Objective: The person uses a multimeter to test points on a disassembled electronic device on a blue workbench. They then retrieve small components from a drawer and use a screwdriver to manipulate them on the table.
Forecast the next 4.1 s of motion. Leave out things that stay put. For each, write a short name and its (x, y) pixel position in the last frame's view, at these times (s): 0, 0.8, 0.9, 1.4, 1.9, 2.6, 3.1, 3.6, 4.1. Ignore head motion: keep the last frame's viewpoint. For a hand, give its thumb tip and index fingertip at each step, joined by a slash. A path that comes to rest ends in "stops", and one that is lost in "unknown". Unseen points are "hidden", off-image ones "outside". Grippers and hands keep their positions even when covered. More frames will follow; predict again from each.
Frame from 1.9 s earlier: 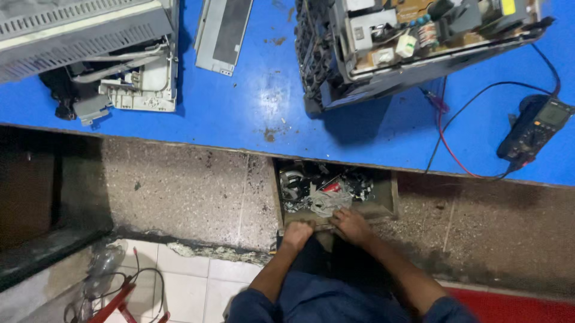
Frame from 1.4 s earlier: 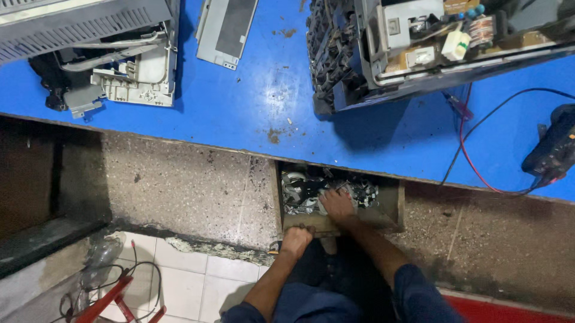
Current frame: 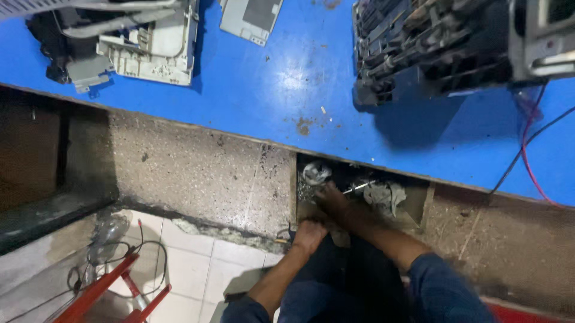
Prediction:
wooden drawer: (361, 196) (361, 196) (361, 196) (361, 196) (361, 196) (361, 196) (361, 196) (369, 204) hidden
handful of small screws and metal bits: hidden hidden hidden hidden hidden hidden (336, 194) (429, 155) outside
clear round plastic container: (315, 173) (361, 189) (367, 191) (376, 184) stops
left hand: (320, 235)/(319, 239) (317, 236)/(316, 239) (318, 233)/(317, 237) (319, 235)/(319, 240) (327, 233)/(326, 236) (323, 235)/(322, 238) (324, 242)/(324, 245) (337, 204)/(334, 205) (306, 255)/(294, 216)
right hand: (325, 213)/(317, 198) (352, 210)/(353, 209) (358, 216)/(356, 214) (347, 200)/(342, 192) (315, 197)/(315, 176) (291, 174)/(286, 178) (332, 187)/(330, 188) (364, 222)/(369, 223) outside

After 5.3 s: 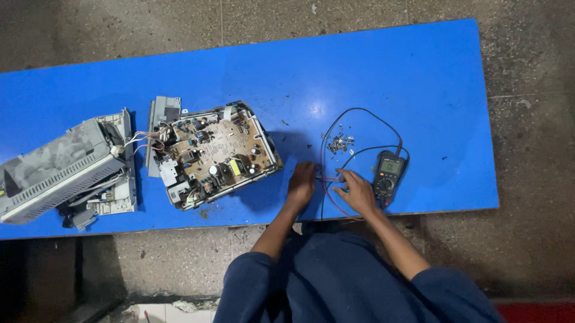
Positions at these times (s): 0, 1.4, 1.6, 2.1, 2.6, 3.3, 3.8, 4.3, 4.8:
large blue-handled screwdriver: hidden hidden hidden hidden (341, 265) (393, 196) (391, 197) stops
left hand: (313, 175)/(316, 166) (263, 257)/(266, 255) (261, 262)/(266, 258) (260, 232)/(264, 226) (271, 253)/(272, 242) (335, 179)/(336, 155) (337, 170)/(337, 152) (325, 168)/(320, 150) (321, 170)/(322, 152)
right hand: (334, 190)/(337, 170) (281, 259)/(280, 247) (285, 258)/(293, 245) (279, 247)/(284, 241) (359, 273)/(369, 265) (395, 200)/(404, 190) (390, 202)/(399, 190) stops

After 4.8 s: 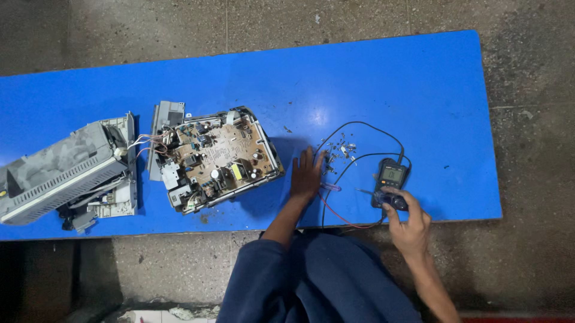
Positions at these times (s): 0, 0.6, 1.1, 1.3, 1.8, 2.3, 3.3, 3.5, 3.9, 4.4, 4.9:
large blue-handled screwdriver: (385, 197) (385, 197) (384, 198) (382, 197) (383, 197) (382, 198) (374, 198) (376, 198) (376, 195) (369, 199) (370, 197)
left hand: (320, 170)/(321, 152) (331, 173)/(323, 150) (329, 179)/(322, 153) (337, 182)/(333, 158) (351, 185)/(347, 156) (328, 170)/(317, 150) (319, 168)/(302, 153) (335, 169)/(325, 146) (352, 176)/(348, 149) (346, 171)/(337, 148) (344, 149)/(341, 146)
right hand: (385, 202)/(395, 189) (385, 203)/(395, 191) (385, 203)/(395, 189) (384, 203)/(394, 190) (386, 201)/(396, 189) (382, 203)/(394, 191) (371, 203)/(381, 191) (375, 202)/(385, 189) (375, 203)/(383, 189) (365, 204)/(373, 191) (370, 205)/(378, 192)

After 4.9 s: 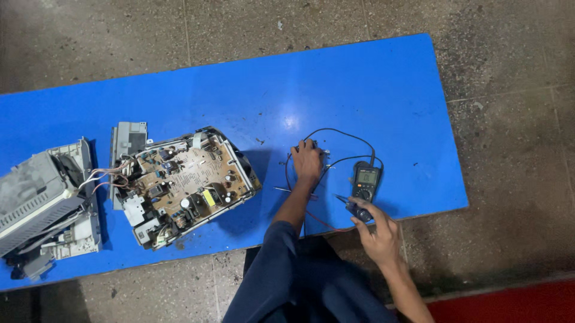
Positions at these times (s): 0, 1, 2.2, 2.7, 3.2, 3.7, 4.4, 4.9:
large blue-handled screwdriver: (353, 206) (296, 166) (310, 189) stops
handful of small screws and metal bits: (319, 153) (318, 170) stops
left hand: (323, 157)/(319, 153) (265, 261)/(269, 251) (245, 282)/(252, 273) (240, 299)/(246, 291) (244, 296)/(247, 289) (243, 301)/(247, 293) (245, 305)/(248, 300) (242, 299)/(248, 291)
right hand: (354, 215)/(361, 202) (304, 177)/(298, 163) (268, 280)/(267, 277) (242, 277)/(237, 267) (234, 285)/(227, 269) (228, 282)/(229, 270) (232, 290)/(234, 285) (248, 254)/(250, 262)

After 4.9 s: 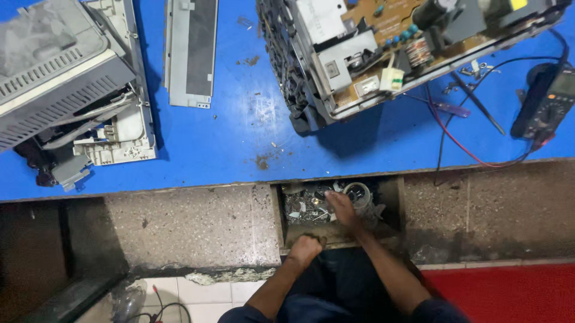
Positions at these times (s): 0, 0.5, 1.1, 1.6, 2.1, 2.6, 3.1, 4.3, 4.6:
wooden drawer: (339, 214) (343, 213) (369, 189) hidden hidden hidden hidden hidden hidden
large blue-handled screwdriver: (469, 93) (469, 93) (469, 93) (469, 93) (449, 57) outside outside outside outside
handful of small screws and metal bits: (471, 74) (471, 74) (471, 74) (471, 74) (471, 74) (470, 41) (485, 42) stops
handful of small screws: hidden (358, 211) (500, 76) (492, 42) (486, 32) (481, 35) (490, 35) stops
left hand: (317, 246)/(324, 237) (319, 243)/(328, 234) (342, 197)/(350, 185) (358, 223)/(346, 211) (459, 150)/(452, 137) (490, 95)/(496, 53) (495, 114)/(480, 66) (496, 112)/(484, 66) (510, 126)/(504, 78)
right hand: (326, 192)/(326, 202) (369, 188)/(366, 203) (508, 54)/(489, 80) (504, 40)/(506, 21) (471, 80)/(473, 78) outside outside outside outside

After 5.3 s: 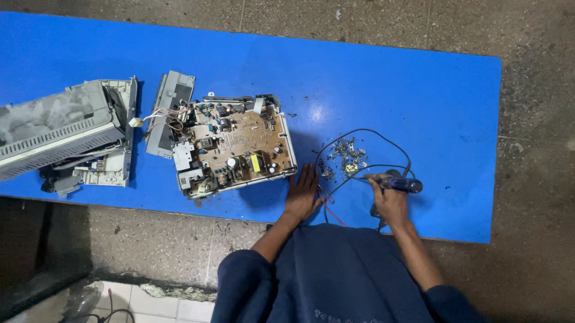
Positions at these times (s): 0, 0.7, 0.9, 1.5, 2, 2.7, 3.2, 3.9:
large blue-handled screwdriver: (390, 182) (374, 184) (393, 170) (381, 160) (403, 160) (407, 158) (419, 155) (412, 158)
black multimeter with leads: (385, 195) (396, 191) (392, 202) (394, 197) (388, 200) stops
left hand: (324, 200)/(316, 172) (329, 193)/(313, 167) (328, 192)/(312, 162) (329, 169)/(321, 157) (341, 168)/(335, 145) (331, 172)/(324, 153) (347, 191)/(353, 166) (340, 178)/(330, 149)
right hand: (371, 181)/(369, 178) (360, 187)/(357, 184) (365, 170)/(366, 176) (358, 160)/(365, 155) (378, 158)/(383, 155) (380, 155)/(385, 155) (389, 152)/(395, 150) (384, 155)/(389, 153)

